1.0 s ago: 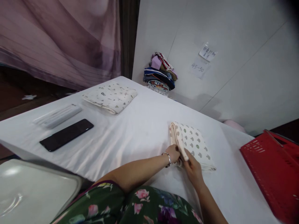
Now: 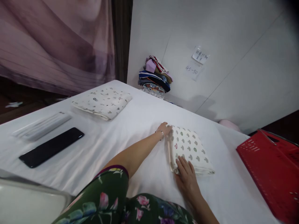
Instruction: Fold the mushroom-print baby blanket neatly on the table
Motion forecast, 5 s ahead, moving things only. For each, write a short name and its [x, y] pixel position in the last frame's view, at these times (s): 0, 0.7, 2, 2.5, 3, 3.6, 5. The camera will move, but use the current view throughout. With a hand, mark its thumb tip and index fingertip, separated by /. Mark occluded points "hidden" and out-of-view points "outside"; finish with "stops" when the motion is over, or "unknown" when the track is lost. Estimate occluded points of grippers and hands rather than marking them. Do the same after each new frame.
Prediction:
cream mushroom-print baby blanket: [189, 148] [174, 142] [165, 144] [173, 127] [165, 133] stops
left hand: [172, 127]/[168, 124] [155, 132]/[153, 127] [153, 133]/[146, 136] [156, 114]/[151, 115] [151, 129]/[148, 125] [157, 139]/[157, 138] [173, 142]/[173, 139]
right hand: [178, 173]/[176, 161] [185, 167]/[178, 160] [180, 153]/[188, 145] [193, 132]/[201, 124] [184, 142]/[185, 137] [182, 149]/[179, 144] [182, 147]/[179, 148]

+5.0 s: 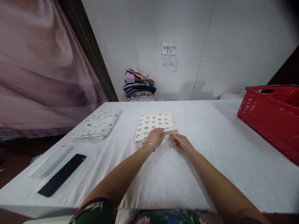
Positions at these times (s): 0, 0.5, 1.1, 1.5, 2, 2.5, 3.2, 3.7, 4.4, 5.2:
left hand: [164, 134]/[165, 131] [168, 131]/[169, 130] [168, 137]/[170, 130] [165, 129]/[166, 124] [166, 132]/[168, 126] [166, 132]/[168, 127] [169, 137]/[171, 132] [163, 137]/[167, 130] [142, 138]/[145, 132] [142, 138]/[146, 131]
right hand: [173, 135]/[172, 137] [171, 136]/[172, 138] [174, 133]/[174, 138] [177, 134]/[178, 137] [173, 134]/[174, 137] [175, 132]/[176, 135] [176, 132]/[175, 133] [174, 132]/[177, 124] [168, 119]/[169, 117] [165, 115]/[167, 112]

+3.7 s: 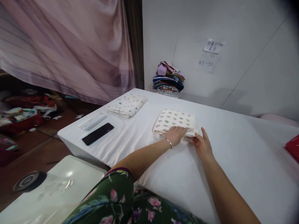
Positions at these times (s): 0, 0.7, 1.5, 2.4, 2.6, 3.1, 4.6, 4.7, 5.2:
left hand: [181, 135]/[187, 129] [161, 129]/[165, 124] [161, 128]/[166, 124] [161, 130]/[167, 127] [160, 130]/[167, 127] [161, 130]/[167, 127] [161, 129]/[166, 126] [161, 130]/[166, 126] [161, 129]/[164, 125]
right hand: [195, 134]/[200, 128] [193, 119]/[194, 118] [190, 115]/[194, 112] [193, 126]/[193, 127] [193, 125]/[193, 126] [192, 125]/[193, 126] [192, 129]/[197, 136] [192, 130]/[197, 137] [192, 133]/[195, 139]

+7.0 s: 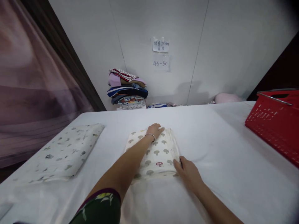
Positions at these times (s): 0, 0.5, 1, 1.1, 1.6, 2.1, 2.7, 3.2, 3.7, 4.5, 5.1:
left hand: [163, 129]/[161, 128] [169, 139]/[169, 137] [169, 135]/[167, 137] [170, 135]/[167, 137] [171, 133]/[170, 136] [158, 141]/[159, 141] [126, 183]/[128, 170] [129, 184]/[131, 171] [148, 190]/[147, 172] [147, 147]/[141, 137] [144, 138]/[140, 132]
right hand: [176, 161]/[180, 168] [177, 160]/[179, 167] [176, 160]/[180, 167] [176, 160]/[180, 167] [176, 160]/[179, 167] [177, 159]/[179, 167] [178, 161]/[179, 161] [179, 160]/[180, 150] [178, 161]/[180, 151] [176, 162]/[179, 152] [177, 162]/[179, 154]

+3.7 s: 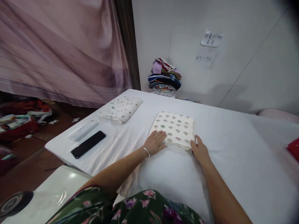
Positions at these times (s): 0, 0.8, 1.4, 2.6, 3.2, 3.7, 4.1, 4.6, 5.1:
left hand: [166, 145]/[168, 136] [171, 122]/[168, 115] [170, 116]/[168, 112] [167, 140]/[167, 131] [167, 140]/[167, 131] [166, 142]/[168, 131] [151, 139]/[153, 132] [151, 135]/[154, 134] [152, 134]/[154, 135]
right hand: [192, 141]/[196, 137] [191, 141]/[194, 137] [191, 140]/[194, 138] [188, 125]/[189, 128] [186, 120]/[189, 116] [179, 122]/[182, 118] [171, 138]/[170, 133] [169, 137]/[167, 136] [165, 141]/[162, 139]

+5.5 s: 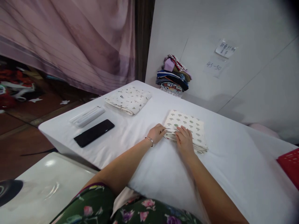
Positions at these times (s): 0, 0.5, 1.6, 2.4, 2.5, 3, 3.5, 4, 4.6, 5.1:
left hand: [166, 131]/[167, 131] [168, 135]/[167, 137] [166, 136]/[167, 137] [169, 134]/[169, 135] [169, 134]/[169, 134] [169, 134]/[169, 135] [168, 135]/[169, 136] [171, 136]/[174, 129] [176, 138]/[180, 133] [178, 135]/[180, 135]
right hand: [177, 135]/[174, 134] [178, 133]/[175, 132] [176, 138]/[173, 132] [185, 143]/[181, 142] [186, 144]/[183, 143] [187, 142]/[185, 141] [188, 145]/[185, 144] [187, 145]/[184, 145] [188, 146]/[185, 144] [197, 147]/[193, 145]

